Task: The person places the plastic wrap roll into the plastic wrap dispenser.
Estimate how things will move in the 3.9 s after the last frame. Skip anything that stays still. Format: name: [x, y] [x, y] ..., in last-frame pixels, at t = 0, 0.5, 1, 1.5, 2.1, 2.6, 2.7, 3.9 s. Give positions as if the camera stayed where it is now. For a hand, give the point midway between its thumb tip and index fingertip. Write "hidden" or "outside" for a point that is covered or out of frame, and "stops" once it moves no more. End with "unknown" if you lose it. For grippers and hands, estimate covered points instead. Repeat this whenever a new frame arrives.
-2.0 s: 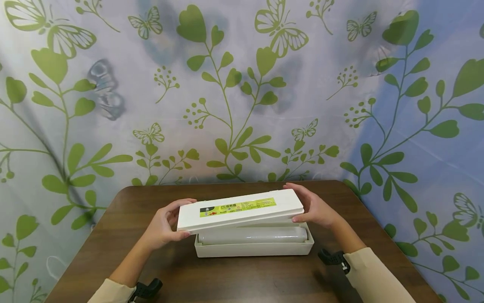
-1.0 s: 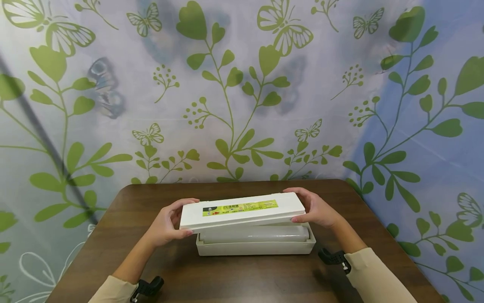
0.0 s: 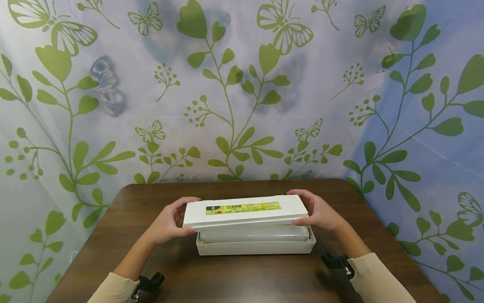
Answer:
white dispenser lid with green label: [246, 210] [249, 212] [253, 215] [254, 218] [256, 222] stops
left hand: [200, 215] [202, 217] [205, 220] [207, 224] [208, 227] stops
right hand: [295, 208] [299, 210] [302, 213] [304, 217] [305, 221] stops

